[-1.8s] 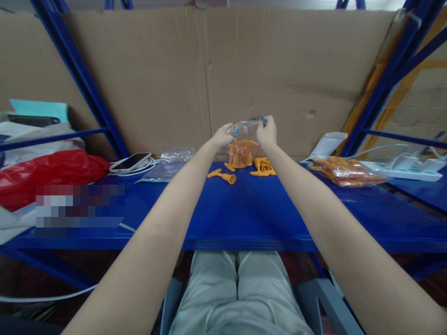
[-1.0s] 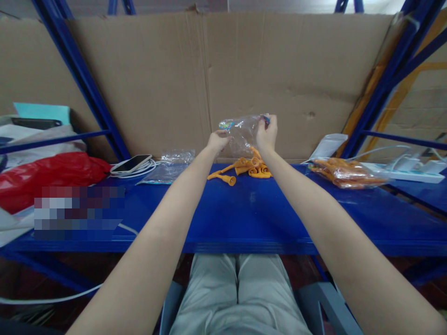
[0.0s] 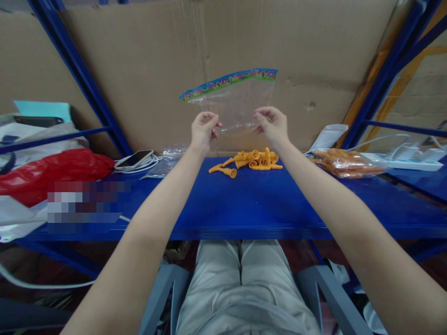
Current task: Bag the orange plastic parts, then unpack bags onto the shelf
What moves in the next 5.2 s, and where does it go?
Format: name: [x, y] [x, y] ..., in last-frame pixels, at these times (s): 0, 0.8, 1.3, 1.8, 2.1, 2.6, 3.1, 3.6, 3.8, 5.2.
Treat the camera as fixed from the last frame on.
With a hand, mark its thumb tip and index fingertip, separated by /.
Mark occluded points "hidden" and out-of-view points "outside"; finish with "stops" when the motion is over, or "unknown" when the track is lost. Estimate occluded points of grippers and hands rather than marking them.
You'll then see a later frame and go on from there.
clear plastic bag with colorful header: [232, 102] [247, 162] [245, 177] [241, 176] [241, 177] [244, 174] [246, 174] [243, 172] [244, 171] [250, 168]
left hand: [218, 115]/[216, 113] [233, 160]/[226, 139] [228, 152]/[227, 156] [218, 155]/[220, 157] [218, 156]/[218, 157] [229, 156]/[224, 147] [232, 161]/[229, 143] [226, 153]/[224, 144] [224, 155]/[223, 144] [225, 156]/[226, 148]
right hand: [253, 109]/[254, 109] [264, 143]/[267, 143] [257, 147]/[258, 155] unknown

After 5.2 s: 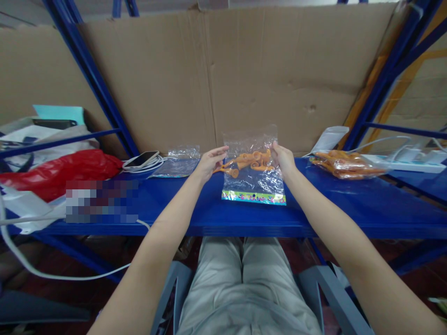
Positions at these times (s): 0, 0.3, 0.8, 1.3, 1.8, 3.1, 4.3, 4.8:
clear plastic bag with colorful header: [252, 168] [253, 170] [252, 173] [254, 172] [249, 173] [252, 204] [236, 151] [238, 150]
left hand: [228, 156]/[229, 149] [231, 159]/[229, 155] [229, 161]/[224, 154] [229, 164]/[224, 160] [229, 163]/[225, 162] [245, 174]/[240, 174] [217, 150]/[216, 153] [219, 151]/[216, 159]
right hand: [272, 134]/[267, 147] [269, 135]/[264, 148] [265, 139]/[262, 151] [267, 140]/[263, 150] [271, 144]/[269, 153] [253, 158]/[247, 161] [253, 148]/[256, 161] unknown

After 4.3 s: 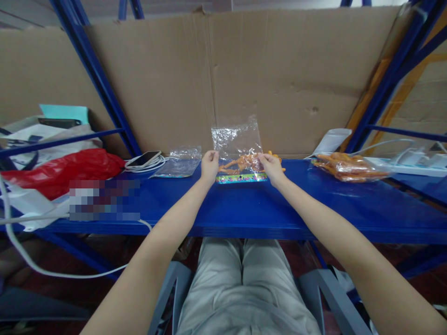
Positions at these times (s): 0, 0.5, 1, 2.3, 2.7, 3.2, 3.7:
clear plastic bag with colorful header: [238, 152] [240, 151] [241, 151] [244, 148] [253, 154] [194, 145] [172, 153]
left hand: [219, 150]/[218, 154] [220, 152]/[218, 159] [219, 152]/[218, 160] [222, 149]/[222, 157] [234, 155]/[231, 163] [181, 138]/[183, 134] [159, 139]/[162, 130]

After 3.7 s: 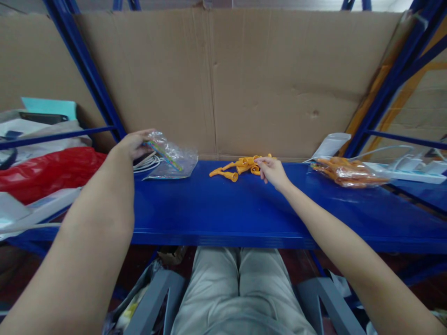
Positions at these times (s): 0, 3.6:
clear plastic bag with colorful header: [168, 154] [168, 166]
left hand: [153, 138]/[157, 130] [189, 171]/[186, 167]

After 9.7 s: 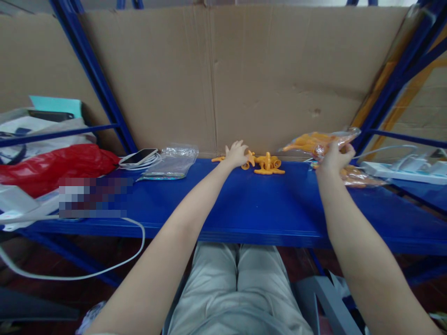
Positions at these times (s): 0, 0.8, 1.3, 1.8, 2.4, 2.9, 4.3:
left hand: [246, 154]/[247, 148] [228, 161]/[229, 154] [229, 166]/[231, 167] stops

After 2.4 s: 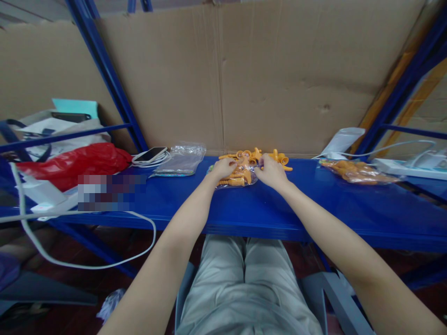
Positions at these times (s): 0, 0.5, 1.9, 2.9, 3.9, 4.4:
clear bag filled with orange parts: [237, 174] [237, 174] [240, 173] [236, 182] [254, 167] [251, 155]
right hand: [256, 167]/[256, 165] [258, 170]/[256, 171] [263, 166]/[261, 167] [238, 191]/[231, 177] [268, 160]/[263, 160] [263, 163]/[260, 146]

